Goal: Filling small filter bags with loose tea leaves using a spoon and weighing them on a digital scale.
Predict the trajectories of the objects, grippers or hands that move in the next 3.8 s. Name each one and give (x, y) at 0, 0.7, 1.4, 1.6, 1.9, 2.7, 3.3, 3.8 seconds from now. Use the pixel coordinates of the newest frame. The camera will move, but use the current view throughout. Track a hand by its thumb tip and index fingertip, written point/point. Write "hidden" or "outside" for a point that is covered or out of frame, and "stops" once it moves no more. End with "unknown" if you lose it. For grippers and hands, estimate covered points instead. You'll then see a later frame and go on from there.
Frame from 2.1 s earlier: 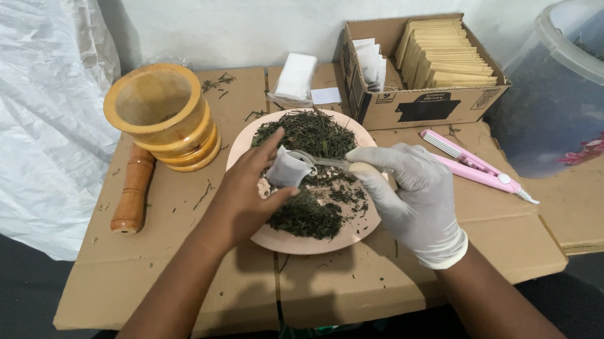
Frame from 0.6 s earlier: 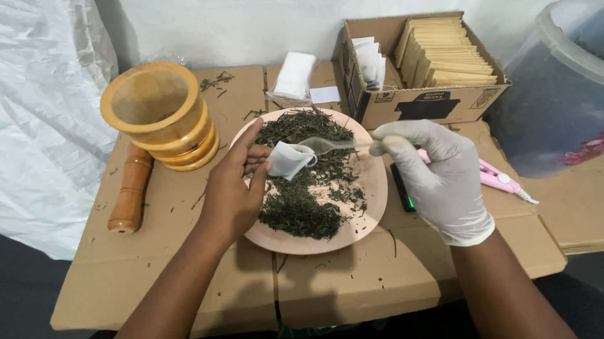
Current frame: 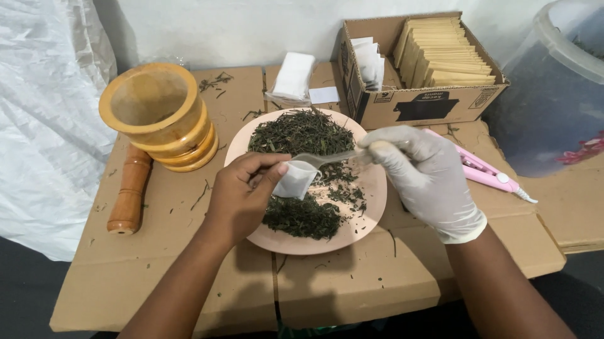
white filter tea bag: (294, 180) (293, 164) (268, 146) (280, 147) (289, 141) (347, 107) (406, 122) (403, 144)
left hand: (286, 166)/(290, 158) (291, 190)/(282, 149) (277, 166)/(267, 148) (283, 164)/(262, 132) (288, 161)/(265, 141) (343, 139)/(330, 97) (404, 145)/(400, 122) (402, 171)/(399, 152)
right hand: (363, 145)/(353, 143) (362, 144)/(353, 140) (349, 141)/(345, 138) (341, 155)/(351, 127) (338, 156)/(338, 119) (360, 145)/(356, 117) (421, 134)/(415, 123) (419, 155)/(408, 146)

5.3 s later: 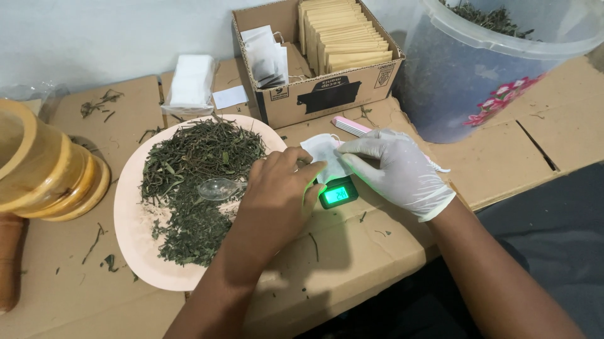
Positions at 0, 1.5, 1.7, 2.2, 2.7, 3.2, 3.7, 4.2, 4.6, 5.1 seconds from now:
white filter tea bag: (325, 156) (323, 156) (323, 156) (323, 156) (323, 156) (327, 146) (328, 135) (325, 136) (327, 136) (311, 145)
left hand: (315, 189)/(322, 168) (316, 188)/(324, 177) (316, 188)/(323, 177) (316, 189)/(323, 177) (315, 190)/(323, 176) (317, 190)/(325, 170) (310, 168)/(316, 161) (312, 162)/(310, 159) (318, 161)/(307, 144) (322, 165)/(311, 140)
right hand: (343, 164)/(336, 152) (341, 169)/(334, 158) (340, 170)/(333, 159) (339, 170)/(332, 159) (339, 168)/(333, 160) (341, 159)/(338, 147) (345, 148)/(348, 135) (344, 148)/(347, 134) (343, 146)/(349, 129) (320, 159)/(320, 145)

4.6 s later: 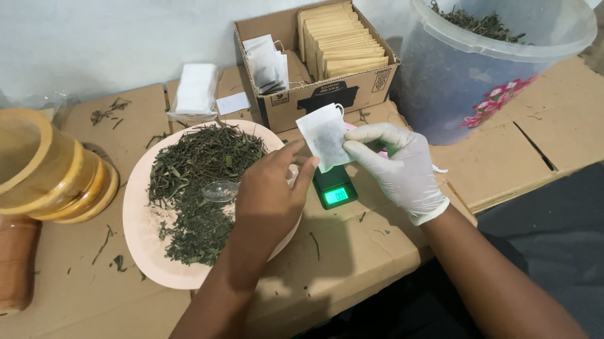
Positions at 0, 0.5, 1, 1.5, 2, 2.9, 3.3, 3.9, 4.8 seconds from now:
white filter tea bag: (325, 137) (308, 146) (218, 170) (174, 193) (186, 192) (206, 186) (206, 194) (210, 195) (201, 188)
clear plastic spoon: (226, 192) (226, 192) (226, 192) (212, 207) (142, 200) (166, 193) (167, 200) (178, 200) (190, 189)
left hand: (316, 162)/(305, 146) (319, 165)/(309, 142) (230, 189)/(224, 149) (181, 205)/(173, 167) (193, 205)/(170, 148) (173, 198)/(150, 157) (177, 200)/(167, 161) (175, 197)/(186, 182) (189, 209)/(176, 172)
right hand: (340, 147)/(345, 131) (317, 160)/(318, 146) (293, 195)/(290, 178) (281, 194)/(283, 182) (284, 165)/(274, 159) (282, 156)/(275, 145) (269, 157)/(261, 155) (267, 161)/(258, 161) (282, 154)/(270, 152)

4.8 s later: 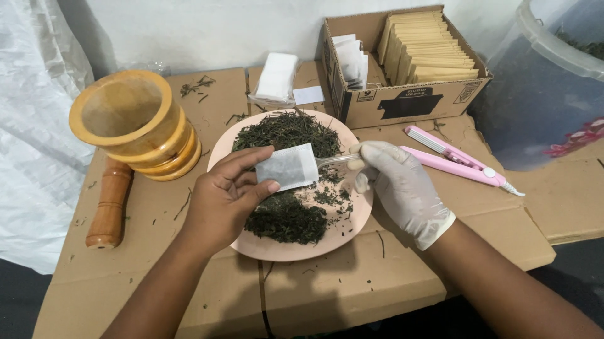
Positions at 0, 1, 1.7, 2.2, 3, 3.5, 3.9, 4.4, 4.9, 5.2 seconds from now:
white filter tea bag: (287, 169) (276, 164) (252, 150) (248, 149) (268, 160) (264, 160) (271, 166) (285, 172) stops
clear plastic spoon: (327, 161) (335, 155) (337, 154) (330, 168) (344, 148) (344, 155) (341, 157) (325, 168) stops
left hand: (275, 186)/(267, 150) (266, 183)/(256, 147) (244, 173)/(230, 138) (243, 170)/(226, 134) (260, 183)/(249, 147) (253, 178)/(243, 144) (259, 184)/(249, 148) (273, 191)/(266, 155) stops
right hand: (365, 149)/(352, 146) (372, 145)/(359, 141) (382, 142)/(369, 138) (358, 164)/(353, 152) (384, 142)/(376, 135) (373, 153)/(368, 144) (376, 150)/(368, 141) (358, 162)/(350, 154) (355, 164)/(349, 155) (361, 155)/(346, 152)

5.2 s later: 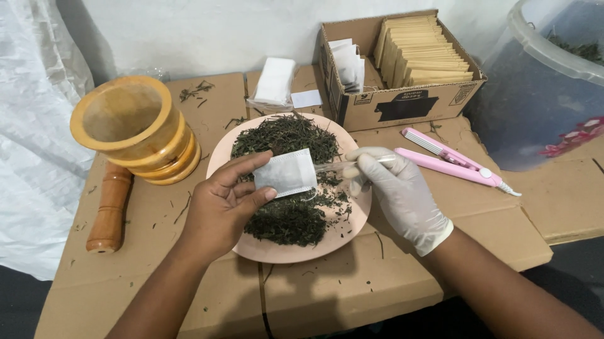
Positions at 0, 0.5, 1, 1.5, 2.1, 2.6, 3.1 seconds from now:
white filter tea bag: (285, 174) (262, 162) (261, 163) (270, 182) (269, 181) (258, 170) (262, 171)
clear plastic spoon: (325, 168) (339, 153) (340, 153) (324, 171) (320, 177) (327, 170) (325, 171)
left hand: (273, 193)/(265, 156) (253, 185)/(243, 148) (253, 184)/(243, 146) (280, 208)/(271, 151) (265, 198)/(267, 160) (247, 187)/(254, 151) (257, 188)/(251, 139)
right hand: (359, 156)/(344, 153) (383, 139)/(369, 137) (379, 150)/(371, 140) (362, 169)/(351, 160) (349, 181)/(341, 168) (359, 166)/(347, 161) (360, 168)/(349, 160)

